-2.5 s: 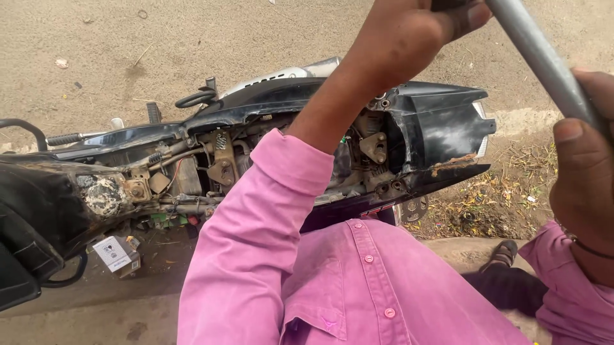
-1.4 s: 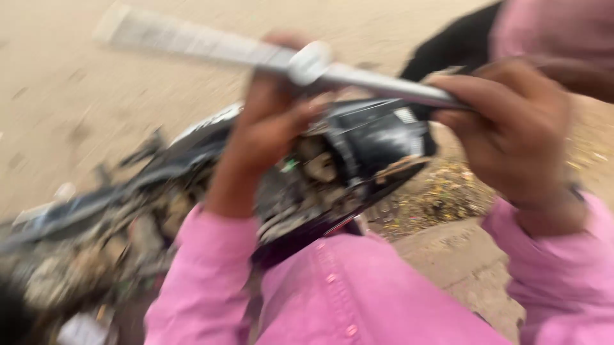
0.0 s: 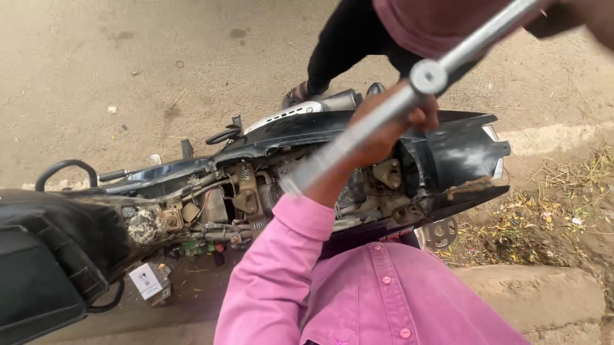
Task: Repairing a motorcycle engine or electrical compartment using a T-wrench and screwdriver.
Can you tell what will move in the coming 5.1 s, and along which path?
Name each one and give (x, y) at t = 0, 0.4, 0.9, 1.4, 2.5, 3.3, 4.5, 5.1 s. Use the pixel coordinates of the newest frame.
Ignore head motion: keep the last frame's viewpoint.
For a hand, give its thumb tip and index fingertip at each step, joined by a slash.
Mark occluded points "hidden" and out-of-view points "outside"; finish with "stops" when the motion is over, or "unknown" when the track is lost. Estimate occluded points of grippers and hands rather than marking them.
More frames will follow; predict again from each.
large silver T-wrench with round hub: (427, 79) (440, 73) (396, 98) (380, 108) (314, 180) (362, 331) outside outside
left hand: (423, 117)/(434, 101) (421, 118)/(429, 100) (411, 135)/(413, 129) (398, 131)/(408, 124) (350, 150)/(357, 151) (382, 291)/(382, 280) outside outside
right hand: (559, 45)/(551, 29) (417, 46)/(433, 68) (491, 122)/(485, 98) (404, 117)/(395, 102) (376, 131)/(367, 117) (497, 237)/(487, 245) outside outside

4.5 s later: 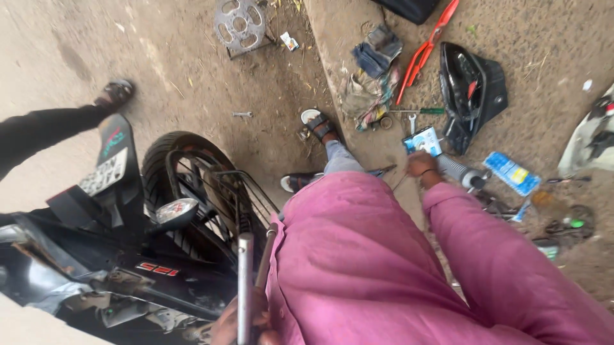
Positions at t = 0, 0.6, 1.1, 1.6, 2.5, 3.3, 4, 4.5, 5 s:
large silver T-wrench with round hub: (246, 292) outside (255, 318) (283, 263) (284, 284) (294, 305) (340, 313) outside outside
left hand: (275, 332)/(259, 313) (252, 332)/(241, 318) (276, 316)/(269, 304) (303, 273)/(296, 258) (298, 264)/(272, 256) (296, 322)/(288, 310) (308, 328)/(308, 315) outside (231, 320)/(226, 321)
right hand: (407, 166)/(405, 164) (414, 161)/(415, 159) (416, 121)/(414, 123) (317, 268)/(280, 243) (288, 284)/(274, 281) (287, 314)/(283, 307) outside outside outside

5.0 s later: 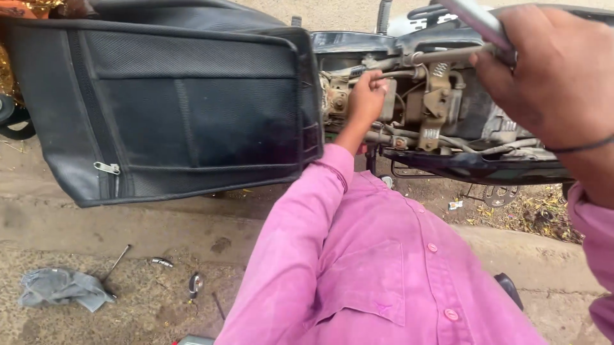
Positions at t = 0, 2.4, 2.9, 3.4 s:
large silver T-wrench with round hub: (485, 38) (460, 201) (452, 256) hidden
slim steel T-wrench: hidden hidden (57, 194) (64, 284)
left hand: (384, 86)/(380, 73) (431, 214)/(418, 197) (388, 270)/(379, 252) (138, 235)/(162, 209)

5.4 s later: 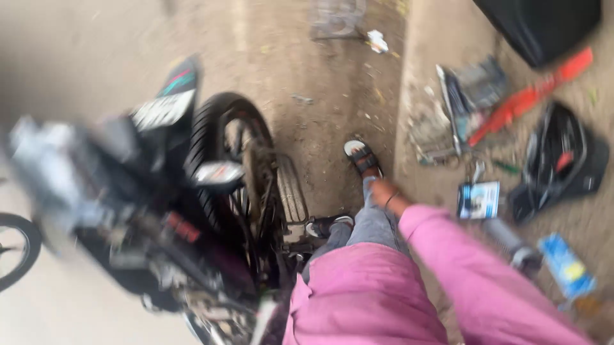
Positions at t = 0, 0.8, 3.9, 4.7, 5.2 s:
slim steel T-wrench: (264, 321) outside hidden hidden outside
left hand: outside outside (198, 312)/(186, 312) (191, 322)/(187, 321) outside
right hand: (373, 193)/(367, 188) outside outside outside outside

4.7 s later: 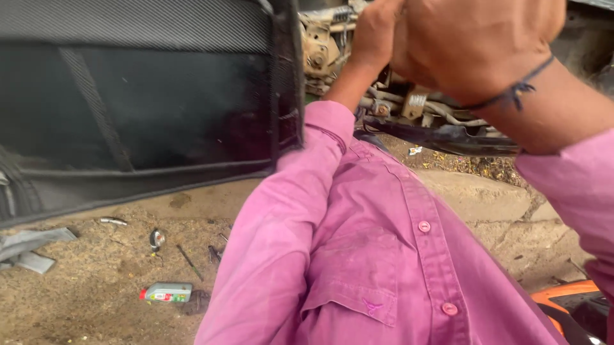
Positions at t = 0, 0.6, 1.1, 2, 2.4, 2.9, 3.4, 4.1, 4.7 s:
slim steel T-wrench: hidden outside outside outside (457, 23) (493, 89) (467, 16) (477, 4) outside
left hand: (410, 12)/outside outside (374, 90)/(365, 88) (527, 121)/(513, 82) (366, 43)/outside outside (409, 14)/(411, 8) (528, 103)/(489, 61) (400, 62)/(389, 4)
right hand: (424, 18)/(432, 23) outside (372, 78)/(352, 49) (440, 2)/outside (460, 45)/(435, 58) (500, 67)/(496, 46) (523, 36)/(529, 9) (461, 65)/(513, 21) (506, 41)/(470, 44)

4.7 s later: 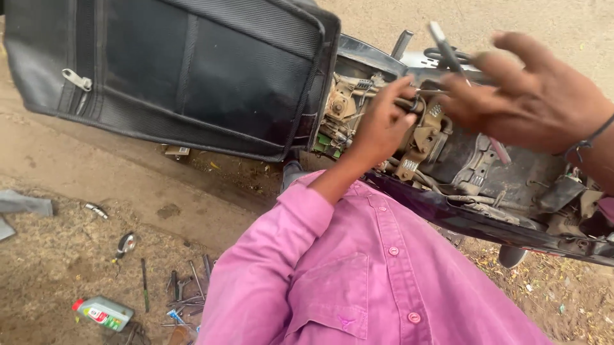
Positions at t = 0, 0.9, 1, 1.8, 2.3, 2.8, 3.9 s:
slim steel T-wrench: (460, 81) (452, 83) (455, 76) (446, 86) (464, 73) (448, 60) (463, 94)
left hand: (411, 118)/(410, 77) (429, 88)/(447, 73) (434, 82)/(447, 73) (440, 86)/(443, 87) (444, 79)/(454, 73) (437, 82)/(443, 67) (445, 98)/(461, 77)
right hand: (484, 110)/(461, 109) (473, 97)/(450, 85) (451, 85)/(480, 46) (487, 82)/(485, 65) (448, 96)/(484, 71) (427, 101)/(445, 82) (489, 86)/(490, 79)

